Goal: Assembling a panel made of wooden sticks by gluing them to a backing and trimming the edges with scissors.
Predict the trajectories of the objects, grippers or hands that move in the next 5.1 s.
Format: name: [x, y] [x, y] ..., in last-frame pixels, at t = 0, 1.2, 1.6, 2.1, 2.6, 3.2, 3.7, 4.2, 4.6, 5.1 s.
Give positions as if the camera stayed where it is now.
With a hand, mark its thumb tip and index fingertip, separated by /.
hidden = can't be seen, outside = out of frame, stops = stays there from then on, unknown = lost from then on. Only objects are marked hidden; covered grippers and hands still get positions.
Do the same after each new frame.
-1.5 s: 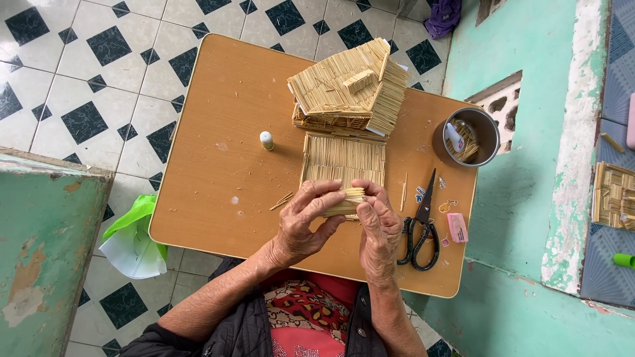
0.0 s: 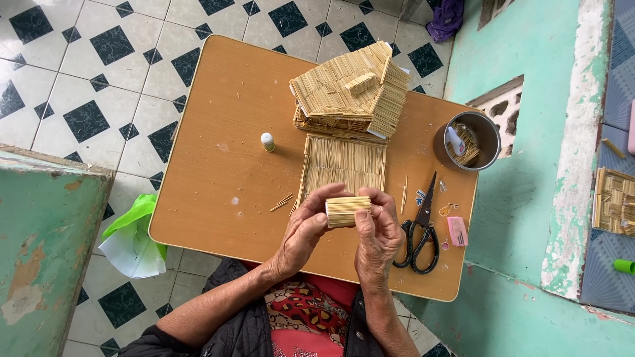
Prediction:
rolled wooden stick panel with white backing: [347, 211] [343, 209] [351, 208] [350, 209] [352, 211] [348, 197] stops
left hand: [322, 218]/[339, 189] [335, 212]/[337, 214] [341, 214]/[341, 215] [342, 216]/[341, 217] [344, 220]/[345, 217] [338, 205]/[330, 174] [329, 198]/[340, 181] stops
right hand: [358, 209]/[357, 218] [360, 224]/[358, 218] [352, 214]/[352, 210] [346, 214]/[349, 207] [346, 215]/[352, 202] [340, 199]/[351, 199] [333, 196]/[340, 195] [334, 198]/[341, 195] [335, 197]/[340, 195] [336, 202]/[341, 194]

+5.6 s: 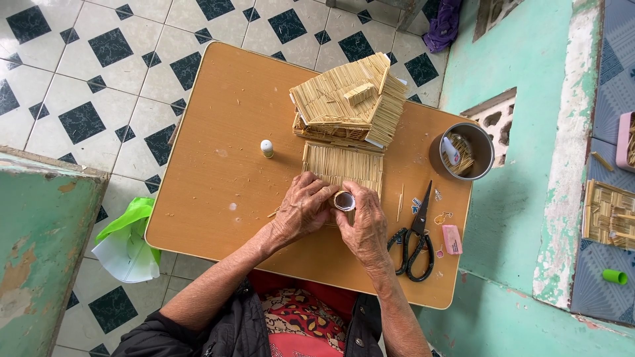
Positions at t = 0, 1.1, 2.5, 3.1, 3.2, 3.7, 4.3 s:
rolled wooden stick panel with white backing: [344, 201] [344, 212] [328, 236] [327, 229] stops
large black scissors: [419, 225] [419, 225] [419, 225] [419, 225] [419, 225] [418, 226] [463, 261]
left hand: [331, 208]/[337, 191] [340, 228]/[336, 212] [345, 263]/[344, 252] [343, 250]/[341, 246] [345, 246]/[345, 242] [346, 246]/[344, 241] [344, 253]/[340, 247]
right hand: [333, 209]/[344, 188] [347, 213]/[351, 203] [333, 241]/[334, 232] [413, 254]/[424, 248] [401, 260]/[420, 251] [404, 261]/[428, 249] [447, 306]/[445, 268]

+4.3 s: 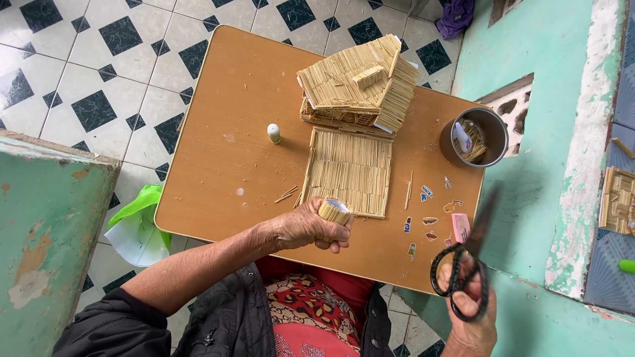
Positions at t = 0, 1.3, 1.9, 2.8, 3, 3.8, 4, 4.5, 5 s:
rolled wooden stick panel with white backing: [334, 211] [331, 183] [319, 183] [308, 181] [307, 181] [305, 187] [302, 186] [302, 187] [309, 190]
large black scissors: [471, 246] [399, 217] [385, 212] [382, 228] [385, 228] [379, 231] [376, 229] [377, 227] [380, 236]
left hand: [350, 238]/[345, 232] [346, 217]/[342, 203] [333, 218]/[329, 205] [321, 213]/[322, 203] [322, 213]/[321, 202] [320, 217]/[318, 207] [317, 217]/[316, 206] [317, 218]/[313, 208] [321, 222]/[316, 212]
right hand: [453, 293]/[453, 255] [389, 268]/[411, 197] [386, 260]/[403, 191] [384, 279]/[400, 211] [387, 285]/[399, 216] [377, 269]/[397, 210] [374, 259]/[399, 205] [378, 243]/[401, 208] [378, 270]/[396, 220]

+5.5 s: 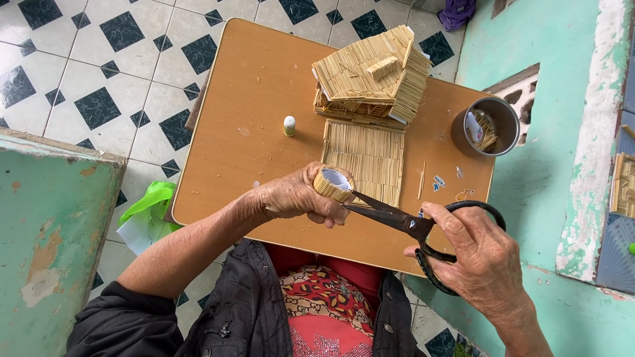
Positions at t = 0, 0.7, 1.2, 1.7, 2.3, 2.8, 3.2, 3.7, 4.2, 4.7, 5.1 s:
rolled wooden stick panel with white backing: [332, 185] [333, 191] [339, 188] [338, 190] [339, 191] [345, 193] [352, 192] [349, 188] [345, 192] stops
left hand: [346, 215]/[345, 205] [346, 222]/[345, 210] [352, 220]/[350, 209] [348, 223]/[348, 212] [350, 225]/[347, 214] [354, 228]/[351, 215] [360, 225]/[359, 214] [357, 218]/[359, 210] [352, 222]/[356, 212] [357, 224]/[355, 214] [356, 228]/[354, 216]
right hand: [404, 246]/[429, 205] [409, 250]/[430, 212] [417, 240]/[437, 209] [410, 248]/[426, 211] [405, 244]/[430, 212] [440, 225]/[439, 216] [434, 224]/[432, 222] [398, 244]/[431, 214] [401, 240]/[436, 213] [399, 247]/[429, 217] [416, 234]/[429, 219]

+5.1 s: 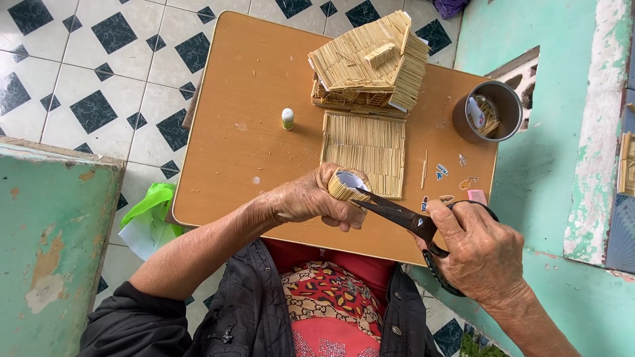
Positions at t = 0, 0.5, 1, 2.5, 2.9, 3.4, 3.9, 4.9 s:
rolled wooden stick panel with white backing: [347, 185] [348, 184] [350, 185] [357, 187] [362, 198] [363, 179] [370, 146] [366, 141]
large black scissors: [422, 226] [424, 223] [423, 227] [420, 221] [428, 224] [425, 207] [430, 170] [425, 164]
left hand: [359, 218]/[357, 207] [359, 219]/[358, 206] [361, 218]/[358, 206] [362, 222]/[370, 208] [369, 234]/[377, 220] [374, 212]/[378, 197] [385, 180]/[385, 165] [379, 179]/[380, 166]
right hand: [420, 223]/[433, 206] [426, 218]/[438, 207] [422, 225]/[439, 209] [413, 224]/[432, 203] [426, 225]/[438, 198] [411, 217]/[434, 188] [420, 181]/[442, 149] [416, 177]/[433, 142]

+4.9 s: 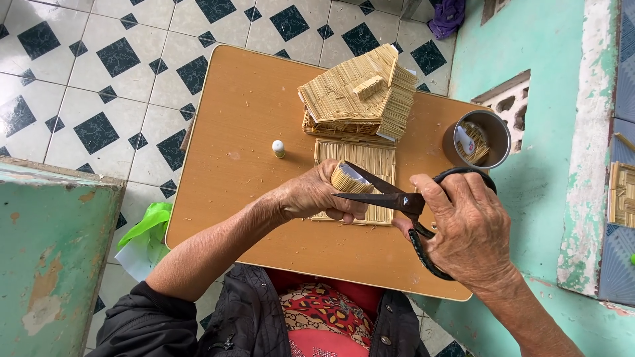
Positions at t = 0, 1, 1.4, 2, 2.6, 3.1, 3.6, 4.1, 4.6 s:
rolled wooden stick panel with white backing: [350, 179] [344, 176] [343, 177] [342, 184] [340, 191] [349, 201] stops
large black scissors: [409, 202] [419, 225] [418, 223] [415, 220] [414, 223] [401, 220] [396, 216] [400, 215] [402, 216]
left hand: [364, 217]/[364, 205] [363, 204]/[359, 195] [360, 205]/[357, 196] [360, 212]/[355, 202] [353, 218]/[353, 212] [363, 233]/[371, 224] [360, 227]/[371, 223] [363, 229]/[380, 225] [361, 230]/[382, 220]
right hand: [401, 215]/[416, 181] [399, 247]/[421, 207] [399, 244]/[422, 203] [396, 244]/[422, 197] [395, 237]/[423, 196] [382, 246]/[413, 196] [378, 237]/[410, 197] [397, 214]/[415, 199] [394, 223]/[414, 202]

